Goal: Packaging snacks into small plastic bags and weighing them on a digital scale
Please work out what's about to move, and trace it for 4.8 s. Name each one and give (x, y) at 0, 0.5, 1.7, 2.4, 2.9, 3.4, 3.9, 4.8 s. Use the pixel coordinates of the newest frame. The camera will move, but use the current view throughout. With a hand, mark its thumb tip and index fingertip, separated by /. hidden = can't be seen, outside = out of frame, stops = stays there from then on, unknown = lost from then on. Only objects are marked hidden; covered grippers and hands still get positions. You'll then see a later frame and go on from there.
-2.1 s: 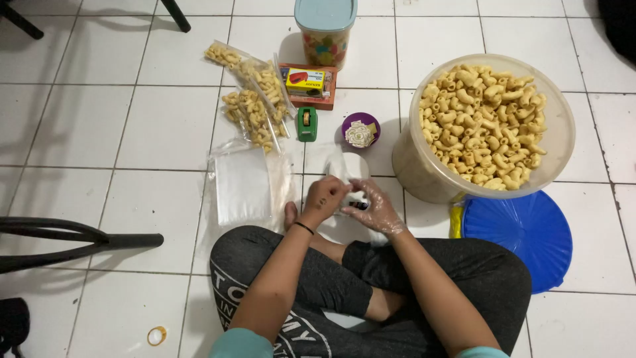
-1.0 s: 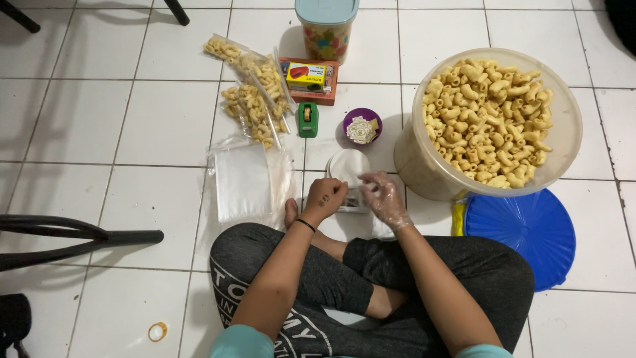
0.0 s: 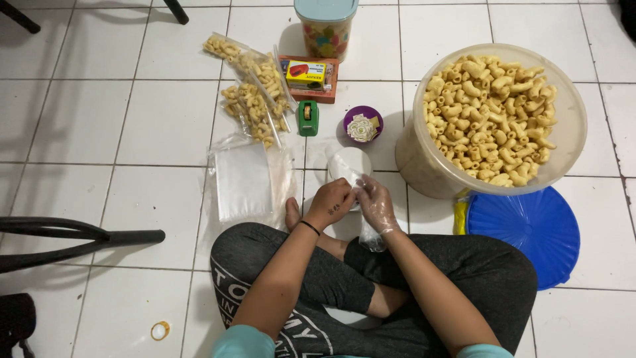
small clear plastic bag: (344, 171) (343, 173) (357, 169) (354, 168) (345, 169) (343, 174) (347, 176) (354, 179)
left hand: (354, 191)/(345, 203) (357, 192)/(347, 204) (366, 211)/(352, 222) (340, 171)/(351, 165) (343, 165)/(354, 164) (301, 164)/(317, 166) (314, 158)/(296, 164) (337, 172)/(333, 163)
right hand: (358, 189)/(360, 177) (365, 177)/(354, 182) (361, 179)/(370, 159) (341, 195)/(356, 165) (349, 200)/(343, 174) (358, 185)/(363, 179) (378, 172)/(377, 177) (373, 170)/(371, 166)

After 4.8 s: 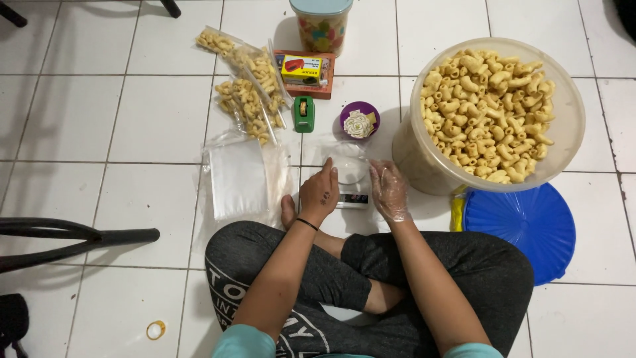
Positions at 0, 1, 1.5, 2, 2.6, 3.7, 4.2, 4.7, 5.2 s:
small clear plastic bag: (352, 177) (402, 195) (444, 173) (441, 163) (479, 128) (489, 129) (473, 119) (498, 122) (512, 128)
handful of macaroni snacks: hidden hidden hidden (475, 135) (629, 61) hidden hidden hidden hidden
left hand: (334, 170)/(331, 161) (396, 181)/(395, 183) (449, 147)/(443, 152) (447, 143)/(447, 137) (479, 91)/(487, 96) (523, 69)/(530, 70) (496, 68)/(502, 64) (510, 94)/(515, 91) (526, 89)/(529, 94)
right hand: (371, 167)/(369, 163) (426, 185)/(419, 172) (458, 150)/(467, 121) (462, 137)/(466, 123) (607, 72)/(587, 61) (539, 77)/(538, 53) (492, 144)/(514, 109) (463, 137)/(478, 116) (589, 76)/(579, 74)

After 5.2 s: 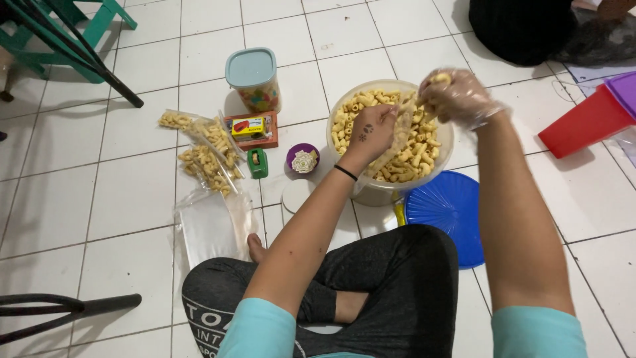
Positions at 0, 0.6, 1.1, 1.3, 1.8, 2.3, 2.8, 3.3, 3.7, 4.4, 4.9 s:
small clear plastic bag: (396, 137) (396, 148) (395, 144) (391, 144) (376, 140) (386, 137) (383, 133) (370, 138) (366, 139) (368, 140) (371, 137)
handful of macaroni snacks: (439, 81) (415, 118) (405, 114) hidden hidden hidden hidden hidden hidden hidden hidden
handful of macaroni snacks: hidden hidden hidden hidden hidden hidden (425, 83) (384, 97) hidden hidden hidden
left hand: (393, 110)/(399, 112) (394, 112)/(401, 114) (389, 113)/(399, 111) (385, 109)/(396, 113) (364, 104)/(370, 100) (379, 109)/(384, 107) (374, 101)/(385, 108) (365, 102)/(374, 99) stops
right hand: (427, 93)/(422, 93) (399, 118)/(408, 116) (382, 94)/(398, 97) (384, 95)/(386, 94) (391, 145)/(396, 118) (380, 161)/(390, 147) (417, 94)/(414, 94) (376, 113)/(372, 89) (391, 104)/(364, 99) (367, 184)/(369, 170) (399, 142)/(396, 118)

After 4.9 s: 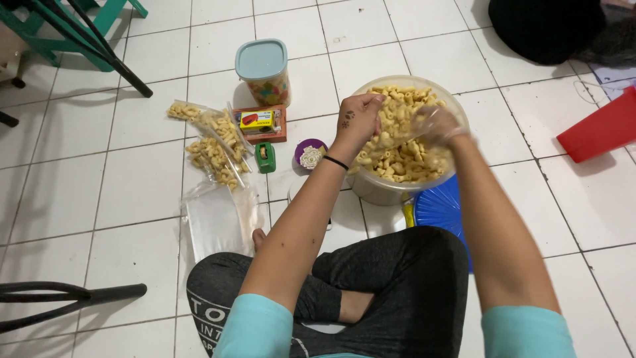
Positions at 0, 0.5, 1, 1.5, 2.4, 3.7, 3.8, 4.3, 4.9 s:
small clear plastic bag: (384, 134) (383, 138) (379, 138) (376, 140) (290, 158) (306, 203) (307, 203) (309, 182) (311, 180)
handful of macaroni snacks: (423, 123) (405, 92) hidden hidden hidden hidden hidden hidden hidden
left hand: (380, 98)/(387, 99) (382, 97)/(391, 103) (373, 97)/(382, 97) (374, 98)/(379, 100) (279, 179)/(260, 129) (288, 184)/(302, 191) (291, 183)/(304, 191) (282, 194)/(285, 194) (289, 198)/(292, 199)
right hand: (412, 140)/(410, 115) (391, 107)/(394, 102) (396, 103)/(379, 91) (387, 112)/(394, 73) (305, 119)/(294, 120) (311, 189)/(311, 189) (312, 188)/(314, 188) (316, 162)/(319, 160) (347, 223)/(346, 219)

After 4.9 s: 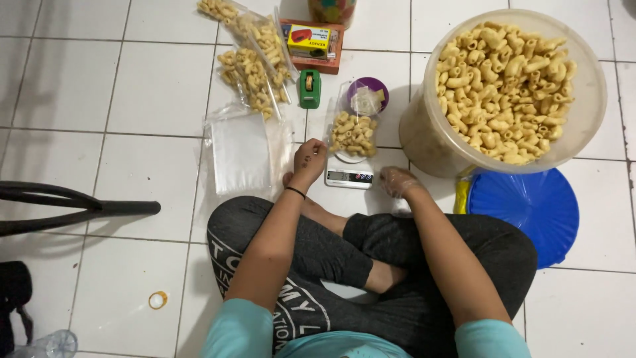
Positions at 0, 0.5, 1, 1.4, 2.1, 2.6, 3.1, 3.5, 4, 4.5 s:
small clear plastic bag: (354, 129) (354, 129) (353, 128) (355, 131) (488, 124) (499, 126) (481, 133) (369, 147) (348, 139) (350, 137)
left hand: (324, 145)/(327, 147) (328, 148)/(329, 149) (332, 145)/(332, 146) (338, 140)/(320, 126) (500, 117)/(470, 111) (483, 92)/(480, 104) (472, 100)/(472, 104) (324, 121)/(329, 121) (313, 146)/(315, 144) (313, 147)/(315, 149)
right hand: (380, 186)/(379, 181) (385, 174)/(383, 180) (372, 113)/(372, 121) (373, 126)/(372, 124) (489, 124)/(509, 109) (522, 120)/(523, 109) (495, 117)/(489, 107) (388, 134)/(385, 132) (362, 123)/(364, 127) (383, 161)/(385, 152)

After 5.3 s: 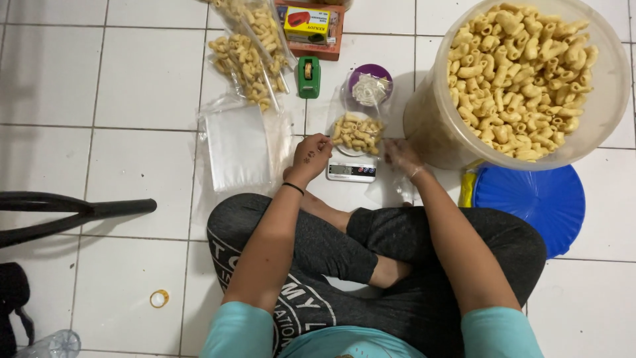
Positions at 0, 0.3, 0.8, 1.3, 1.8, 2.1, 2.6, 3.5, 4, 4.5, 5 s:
small clear plastic bag: (358, 127) (358, 127) (376, 128) (489, 117) (508, 120) (512, 122) (533, 122) (361, 135) (353, 127) stops
left hand: (330, 144)/(332, 145) (330, 144)/(332, 144) (361, 139)/(341, 112) (485, 108)/(454, 106) (504, 115)/(486, 104) (513, 110)/(498, 103) (502, 87)/(515, 88) (304, 141)/(303, 142) (319, 143)/(319, 143) stops
right hand: (383, 142)/(380, 153) (380, 116)/(377, 123) (408, 118)/(404, 115) (485, 144)/(515, 100) (532, 125)/(529, 109) (545, 109)/(539, 112) (587, 116)/(575, 96) (380, 125)/(379, 122) (385, 120)/(393, 110) (382, 177)/(384, 180) (384, 180)/(387, 181)

